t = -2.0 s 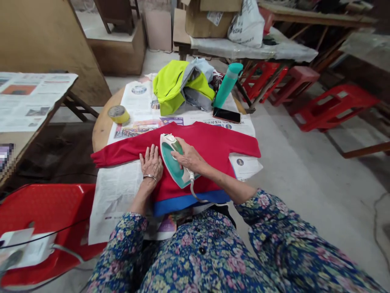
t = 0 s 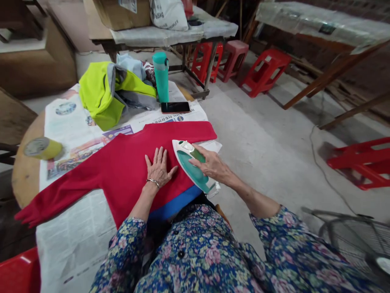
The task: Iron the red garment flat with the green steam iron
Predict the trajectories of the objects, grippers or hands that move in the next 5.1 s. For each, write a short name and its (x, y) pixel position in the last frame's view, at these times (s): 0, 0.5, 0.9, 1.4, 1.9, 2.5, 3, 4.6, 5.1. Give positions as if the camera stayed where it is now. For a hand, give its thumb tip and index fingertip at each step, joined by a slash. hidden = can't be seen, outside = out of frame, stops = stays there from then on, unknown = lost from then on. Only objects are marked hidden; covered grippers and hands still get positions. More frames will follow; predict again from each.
green and white steam iron: (194, 165) (206, 150) (174, 140) (194, 139) (209, 131) (154, 137) (139, 140) (146, 142) (171, 133)
right hand: (188, 159)/(184, 143) (199, 141)/(199, 130) (167, 139)/(159, 131) (188, 129)/(186, 123) (201, 123)/(200, 118) (148, 138)/(146, 134) (119, 140)/(129, 132) (132, 144)/(135, 132) (150, 128)/(160, 120)

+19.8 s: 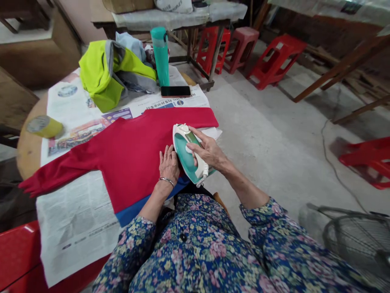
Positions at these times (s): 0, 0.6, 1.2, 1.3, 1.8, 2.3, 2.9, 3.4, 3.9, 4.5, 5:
green and white steam iron: (191, 154) (186, 133) (201, 125) (200, 125) (188, 128) (177, 129) (182, 131) (196, 161) (181, 127) (168, 128) (159, 137)
left hand: (172, 160)/(177, 153) (179, 159)/(172, 145) (180, 158)/(173, 145) unknown
right hand: (182, 145)/(181, 127) (176, 119)/(178, 107) (197, 104)/(209, 97) (194, 105)/(205, 98) (179, 114)/(179, 103) (172, 121)/(167, 108) (171, 118)/(174, 106) (190, 155)/(192, 137) (170, 112)/(174, 102) (155, 112)/(162, 103) (145, 122)/(149, 110)

